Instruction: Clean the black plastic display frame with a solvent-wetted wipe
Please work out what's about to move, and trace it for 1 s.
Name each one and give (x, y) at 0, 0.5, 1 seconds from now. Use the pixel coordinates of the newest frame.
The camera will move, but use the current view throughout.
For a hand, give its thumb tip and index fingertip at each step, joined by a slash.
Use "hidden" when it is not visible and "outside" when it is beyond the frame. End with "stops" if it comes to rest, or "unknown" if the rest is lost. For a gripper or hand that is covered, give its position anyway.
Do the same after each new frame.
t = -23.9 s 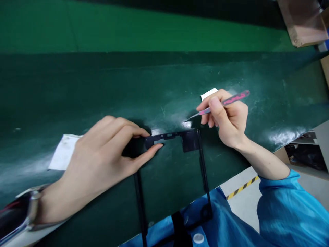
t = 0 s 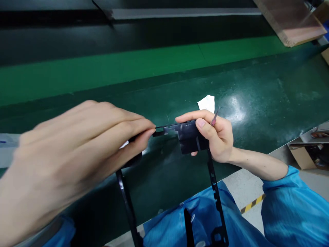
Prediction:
left hand: (134, 143)/(149, 130) (140, 126)/(144, 122) unknown

